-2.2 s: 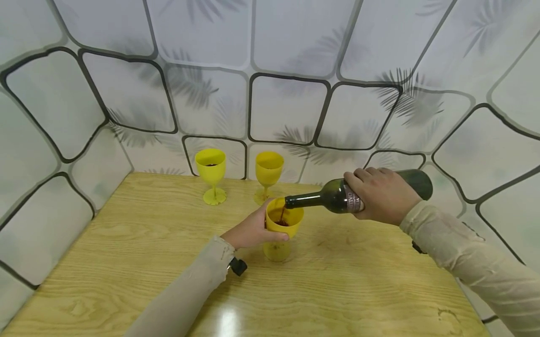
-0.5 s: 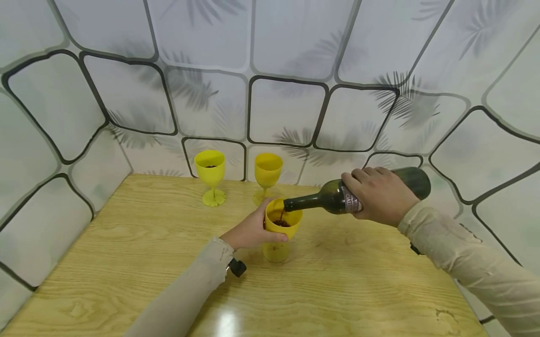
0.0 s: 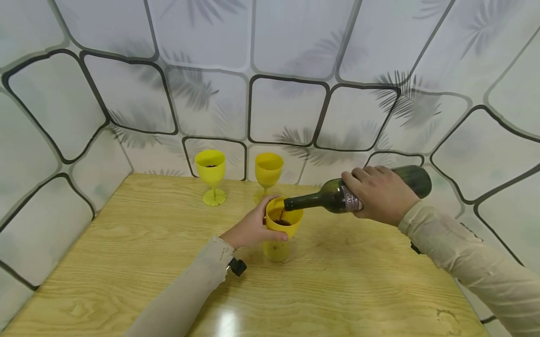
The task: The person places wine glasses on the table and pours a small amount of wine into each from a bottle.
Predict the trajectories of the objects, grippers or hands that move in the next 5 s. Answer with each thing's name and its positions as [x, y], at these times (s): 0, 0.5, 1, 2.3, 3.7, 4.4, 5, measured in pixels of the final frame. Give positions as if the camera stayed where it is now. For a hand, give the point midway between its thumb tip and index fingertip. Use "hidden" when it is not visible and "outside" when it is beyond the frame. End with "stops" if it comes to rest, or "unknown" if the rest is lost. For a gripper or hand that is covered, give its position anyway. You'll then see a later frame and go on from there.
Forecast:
dark green wine bottle: [358, 192] [358, 190] [359, 189] [359, 184] [356, 179] stops

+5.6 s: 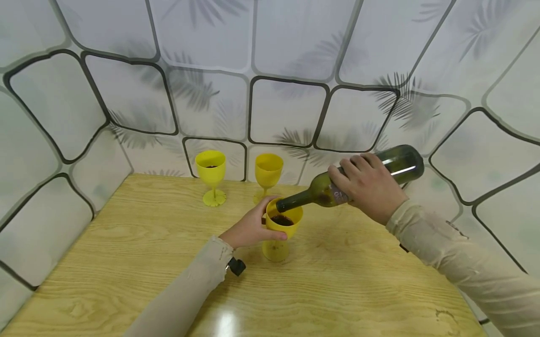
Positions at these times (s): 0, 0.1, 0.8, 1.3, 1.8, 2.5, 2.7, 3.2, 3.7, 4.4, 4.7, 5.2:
dark green wine bottle: [351, 182] [352, 182] [350, 190] [348, 198] [344, 198] [370, 203] [377, 205] [384, 209] [385, 206] stops
yellow plastic wine glass: [282, 227] [282, 227] [282, 226] [281, 226] [282, 225] [281, 225] [281, 225] [281, 225] [282, 224] [293, 222] [302, 212] [317, 195]
left hand: [285, 214] [285, 214] [286, 214] [284, 213] [285, 213] [285, 213] [285, 213] [285, 214] [285, 213] [297, 211] [306, 201] [321, 186]
right hand: [340, 181] [341, 181] [341, 191] [341, 196] [340, 200] [364, 198] [370, 199] [378, 203] [381, 198] stops

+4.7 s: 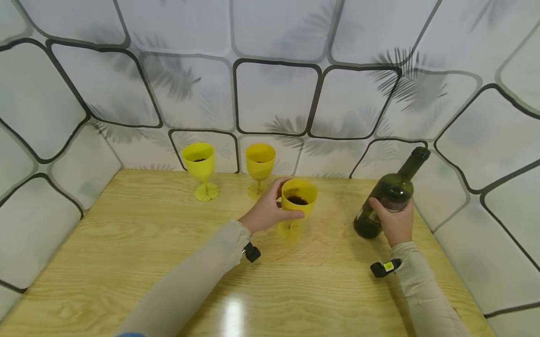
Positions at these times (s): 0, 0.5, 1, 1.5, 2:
yellow plastic wine glass: [296, 206] [312, 188] [319, 178] stops
left hand: [299, 195] [316, 179] [321, 168] [313, 169] unknown

